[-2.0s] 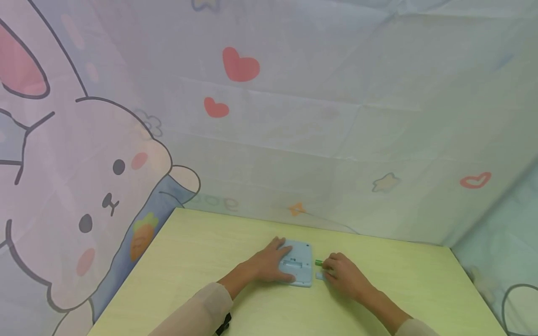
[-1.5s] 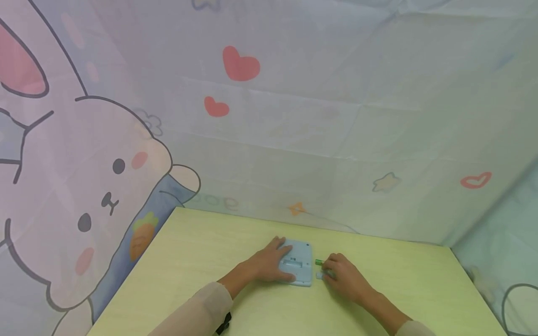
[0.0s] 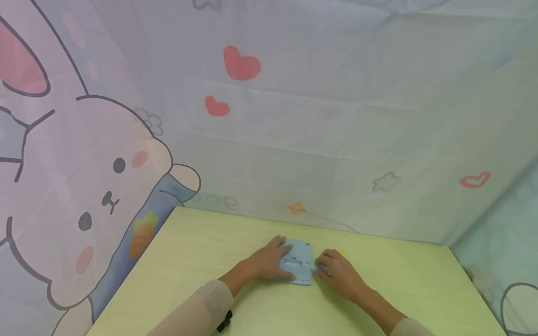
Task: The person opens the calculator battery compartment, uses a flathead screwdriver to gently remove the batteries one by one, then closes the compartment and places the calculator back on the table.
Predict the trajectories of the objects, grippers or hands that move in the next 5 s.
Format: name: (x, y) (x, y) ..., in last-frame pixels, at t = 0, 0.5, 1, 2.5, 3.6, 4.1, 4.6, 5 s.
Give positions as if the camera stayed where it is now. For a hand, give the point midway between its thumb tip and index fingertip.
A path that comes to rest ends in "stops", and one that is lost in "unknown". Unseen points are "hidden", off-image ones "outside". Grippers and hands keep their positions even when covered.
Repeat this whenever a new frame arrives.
small light blue battery cover: (315, 267) (314, 264) (310, 261) (291, 258) (291, 260) (289, 260) (288, 263) hidden
right hand: (311, 263) (306, 260) (301, 255) (288, 254) (288, 255) (288, 256) stops

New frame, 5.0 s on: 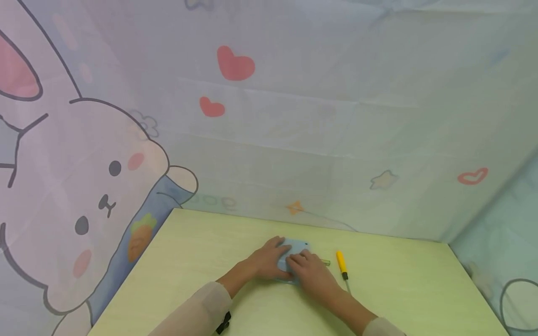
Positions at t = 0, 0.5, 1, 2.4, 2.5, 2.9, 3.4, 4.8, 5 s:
light blue calculator: (288, 260) (288, 260) (288, 260) (288, 260) (288, 260) (288, 260) (291, 262) (292, 243) (291, 238)
left hand: (289, 255) (289, 256) (285, 255) (272, 258) (272, 258) (272, 257) (271, 257) (269, 234) (269, 230)
right hand: (287, 260) (290, 259) (298, 261) (305, 266) (305, 266) (305, 266) (304, 268) (306, 248) (305, 246)

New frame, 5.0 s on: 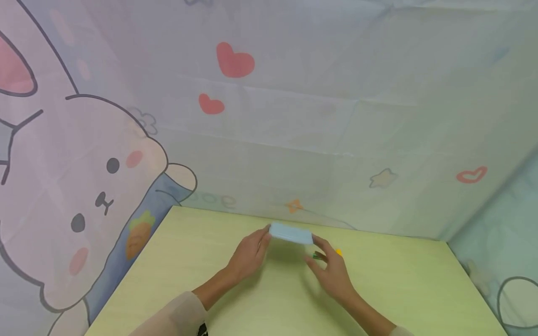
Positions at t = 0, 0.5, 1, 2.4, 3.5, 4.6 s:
light blue calculator: (291, 234) (289, 232) (294, 232) (295, 237) (293, 245) (286, 257)
left hand: (268, 226) (267, 235) (269, 225) (273, 228) (272, 232) (269, 239)
right hand: (304, 242) (305, 241) (310, 237) (310, 234) (306, 243) (299, 254)

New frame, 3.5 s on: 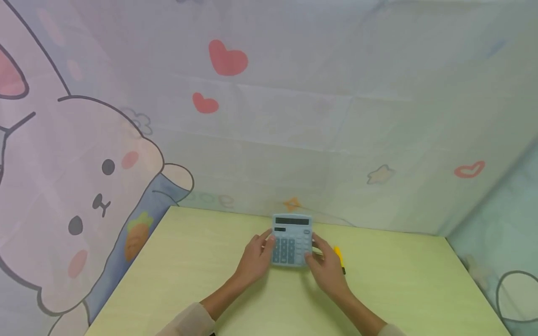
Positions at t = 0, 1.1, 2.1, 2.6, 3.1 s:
light blue calculator: (292, 240) (285, 253) stops
left hand: (271, 228) (268, 235) (268, 238) (267, 239) (271, 245)
right hand: (305, 238) (298, 249) (294, 254) (294, 255) (302, 252)

